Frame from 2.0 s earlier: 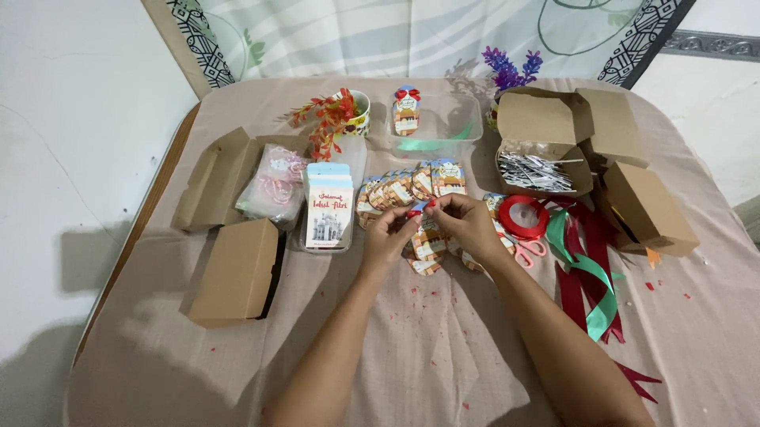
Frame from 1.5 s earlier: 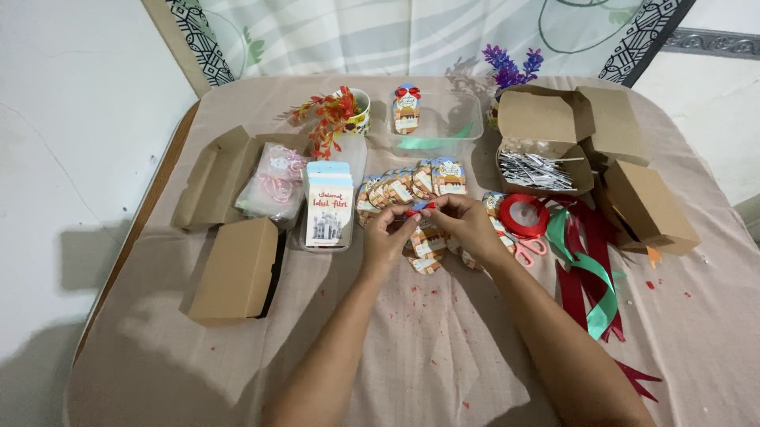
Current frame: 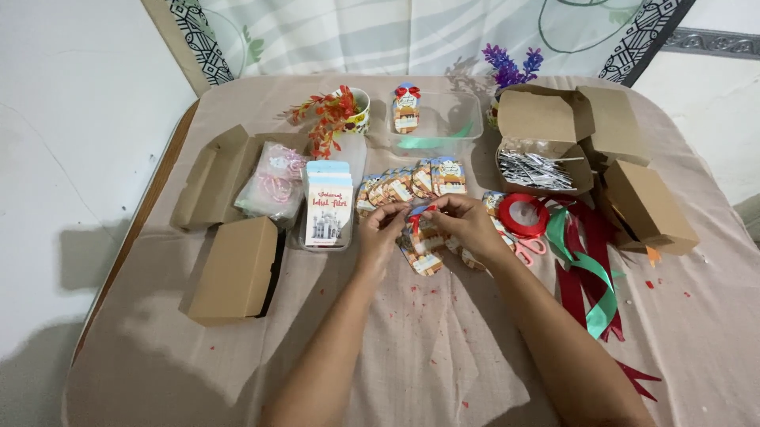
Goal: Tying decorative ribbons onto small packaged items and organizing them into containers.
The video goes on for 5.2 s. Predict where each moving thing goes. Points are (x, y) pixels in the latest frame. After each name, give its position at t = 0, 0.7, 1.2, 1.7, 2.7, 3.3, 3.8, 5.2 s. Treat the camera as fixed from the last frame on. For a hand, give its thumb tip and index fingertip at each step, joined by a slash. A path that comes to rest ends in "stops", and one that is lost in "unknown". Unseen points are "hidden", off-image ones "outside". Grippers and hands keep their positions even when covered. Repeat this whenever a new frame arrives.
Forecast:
left hand: (409, 210)/(408, 203) (426, 221)/(413, 215) (422, 218)/(416, 216) (420, 218)/(415, 219) (414, 218)/(410, 216) (415, 222)/(409, 218) (417, 226)/(411, 219) (421, 218)/(412, 211)
right hand: (422, 215)/(423, 214) (426, 211)/(427, 212) (425, 213)/(427, 210) (422, 212)/(424, 213) (433, 207)/(433, 204) (436, 214)/(433, 198) (425, 216)/(424, 213) (422, 215)/(425, 211)

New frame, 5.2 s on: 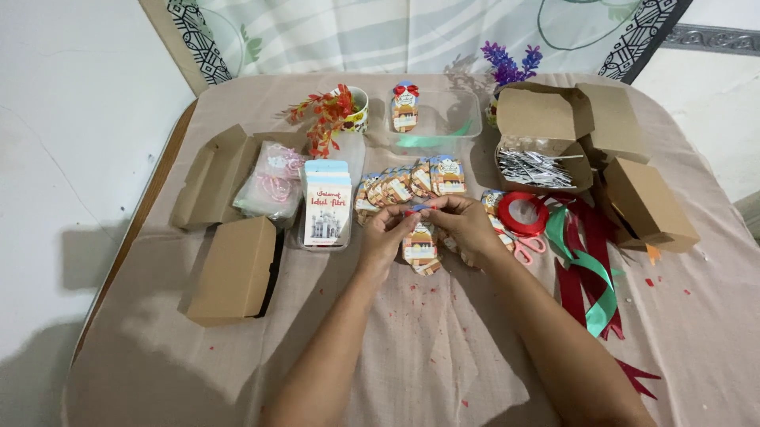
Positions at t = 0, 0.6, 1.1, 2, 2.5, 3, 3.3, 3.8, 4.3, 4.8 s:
right hand: (422, 213)/(424, 210) (423, 213)/(425, 210) (420, 215)/(422, 209) (425, 215)/(427, 214) (426, 216)/(429, 216) (420, 214)/(420, 218) (426, 211)/(426, 215) (426, 214)/(425, 216) (429, 194)/(424, 201) (429, 212)/(428, 212)

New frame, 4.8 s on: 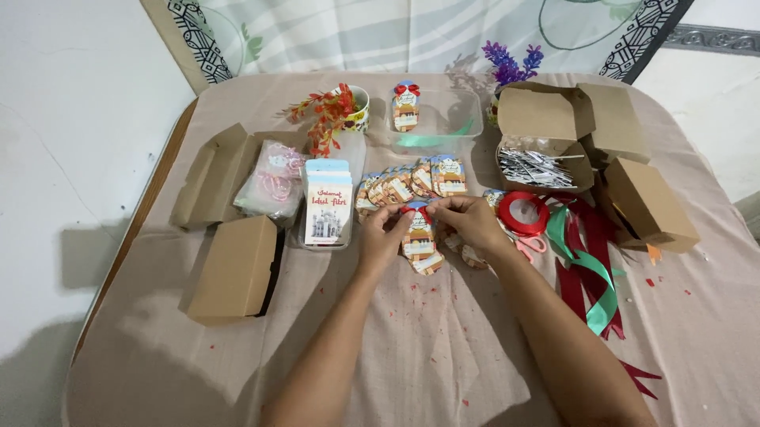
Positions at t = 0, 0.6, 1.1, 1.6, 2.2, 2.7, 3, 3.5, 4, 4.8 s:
printed gift tag with red bow: (417, 232) (422, 234) (422, 232) (419, 235) (422, 231) (426, 234) (425, 229) (428, 219) (465, 165) (440, 93)
left hand: (414, 214)/(410, 210) (416, 210)/(414, 214) (415, 210)/(414, 216) (415, 214)/(410, 213) (421, 215)/(411, 209) (427, 225)/(421, 225) (435, 230)/(418, 222) (430, 232)/(421, 222) (432, 244)/(430, 230) (427, 241)/(428, 233)
right hand: (430, 212)/(428, 212) (430, 205)/(422, 207) (428, 221)/(424, 220) (421, 226)/(425, 229) (427, 220)/(427, 222) (425, 211)/(426, 203) (429, 204)/(428, 198) (440, 199)/(439, 194) (495, 150)/(492, 155) (463, 72)/(460, 73)

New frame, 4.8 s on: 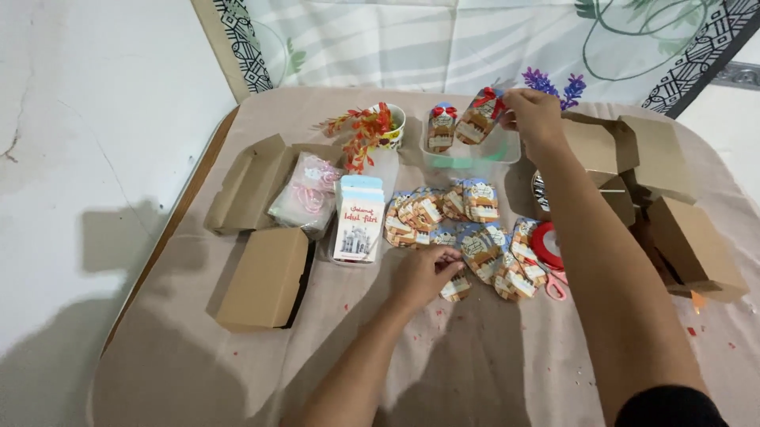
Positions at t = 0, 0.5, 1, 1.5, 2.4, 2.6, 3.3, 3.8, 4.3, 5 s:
right hand: (505, 98)/(501, 99) (484, 112)/(481, 109) (485, 113)/(478, 109) (486, 110)/(485, 108) (488, 115)/(484, 108) (490, 113)/(483, 107) (479, 118)/(479, 106) (480, 115)/(481, 107) (477, 85)/(482, 73) (462, 199)/(470, 192)

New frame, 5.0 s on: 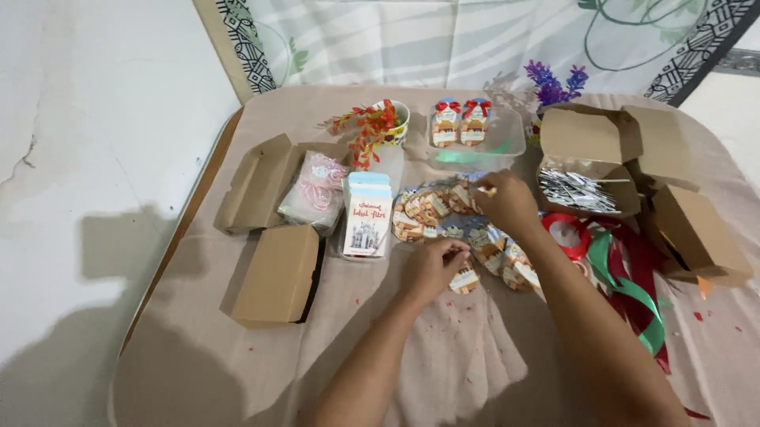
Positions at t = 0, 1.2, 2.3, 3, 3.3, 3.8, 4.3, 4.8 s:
length of thin red ribbon: hidden hidden hidden hidden hidden hidden (520, 237) (492, 256)
left hand: (464, 258)/(466, 250) (445, 228)/(446, 231) (464, 250)/(460, 233) (460, 248)/(461, 233) (459, 250)/(460, 236) (460, 250)/(461, 238) (491, 267)/(485, 239) (469, 250)/(466, 247)
right hand: (468, 192)/(476, 185) (456, 243)/(459, 239) (552, 252)/(555, 239) (574, 262)/(573, 247) (563, 259)/(557, 254) (557, 256)/(559, 251) (523, 242)/(520, 234) (544, 257)/(546, 249)

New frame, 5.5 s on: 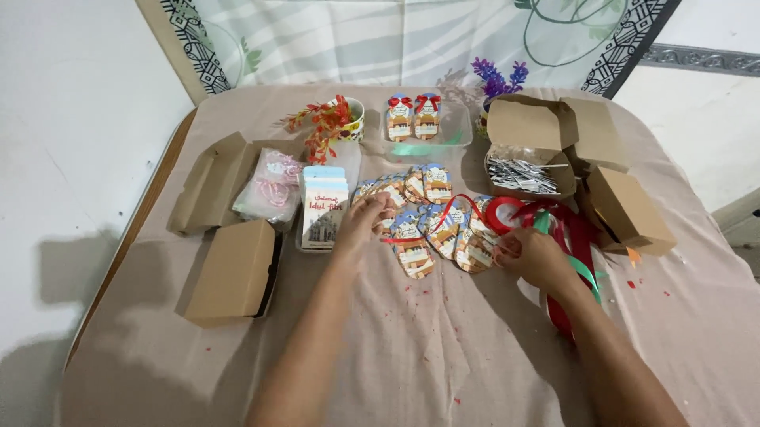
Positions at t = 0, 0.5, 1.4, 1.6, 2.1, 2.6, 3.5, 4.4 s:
pink-handled scissors: (499, 250) (509, 246) (468, 230) (469, 228) (471, 223) stops
length of thin red ribbon: (437, 225) (439, 222) (451, 206) (450, 210) (448, 223) (437, 239) (435, 245) (433, 247)
left hand: (384, 201)/(388, 198) (417, 228)/(415, 224) (447, 213)/(450, 200) (448, 216)/(453, 202) (453, 228)/(464, 212) (456, 227)/(464, 219) (453, 229)/(459, 224) (455, 231)/(453, 234)
right hand: (494, 256)/(504, 243) (504, 261)/(507, 246) (467, 237)/(465, 234) (465, 230)/(463, 230) (468, 230)/(463, 232) (477, 229)/(472, 233) (475, 225)/(467, 233) (474, 233)/(467, 236)

